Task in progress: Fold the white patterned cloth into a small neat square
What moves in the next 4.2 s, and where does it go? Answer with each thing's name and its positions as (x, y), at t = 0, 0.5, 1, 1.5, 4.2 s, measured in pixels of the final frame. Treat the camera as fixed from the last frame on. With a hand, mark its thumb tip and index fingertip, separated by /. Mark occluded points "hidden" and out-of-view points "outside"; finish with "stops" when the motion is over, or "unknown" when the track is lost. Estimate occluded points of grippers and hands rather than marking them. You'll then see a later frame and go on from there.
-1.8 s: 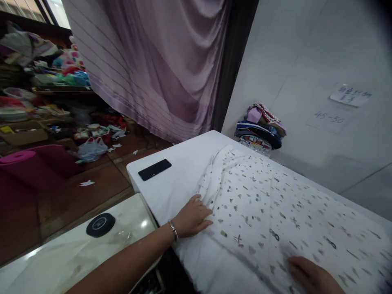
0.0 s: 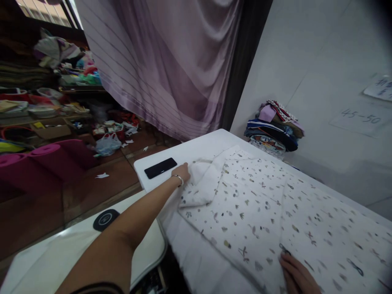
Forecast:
left hand: (187, 175)/(187, 167) (188, 195)/(200, 186) (171, 191)/(166, 191) (167, 186)/(163, 191) (188, 168)/(187, 167)

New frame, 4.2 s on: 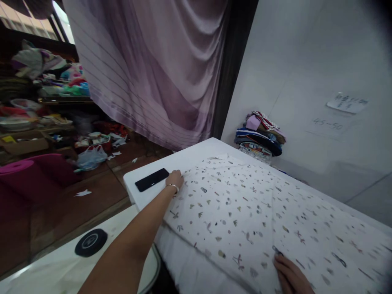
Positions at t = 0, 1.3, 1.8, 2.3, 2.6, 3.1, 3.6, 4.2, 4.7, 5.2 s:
white patterned cloth: (269, 212) (230, 200) (246, 199) (239, 198) (234, 197) (231, 196) (242, 205) (247, 210) (241, 201) (230, 196)
right hand: (280, 279)/(273, 262) (223, 159)/(222, 155) (254, 177)/(248, 178) (221, 160)/(220, 158) (219, 161)/(219, 158) (213, 154)/(216, 150) (243, 179)/(243, 177) (249, 197)/(249, 192) (226, 146)/(226, 147) (217, 154)/(217, 154)

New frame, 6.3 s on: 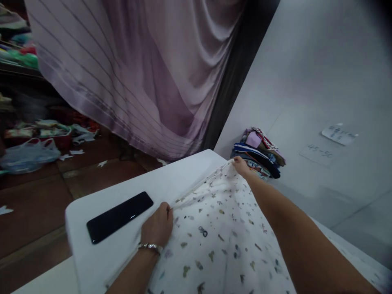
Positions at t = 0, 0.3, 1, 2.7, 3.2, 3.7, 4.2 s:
white patterned cloth: (245, 233) (249, 237) (256, 245) (226, 235) (242, 246) (242, 246) (239, 244)
right hand: (233, 162)/(232, 160) (245, 157)/(242, 153) (249, 158)/(243, 157) unknown

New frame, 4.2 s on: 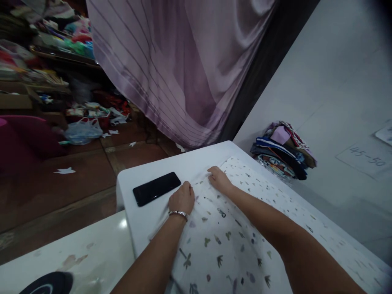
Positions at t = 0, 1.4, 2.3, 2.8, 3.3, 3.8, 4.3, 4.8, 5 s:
white patterned cloth: (257, 233) (291, 258) outside outside outside (312, 273) (315, 272) (293, 258) outside
right hand: (210, 177)/(206, 173) outside/(265, 268) outside outside outside unknown

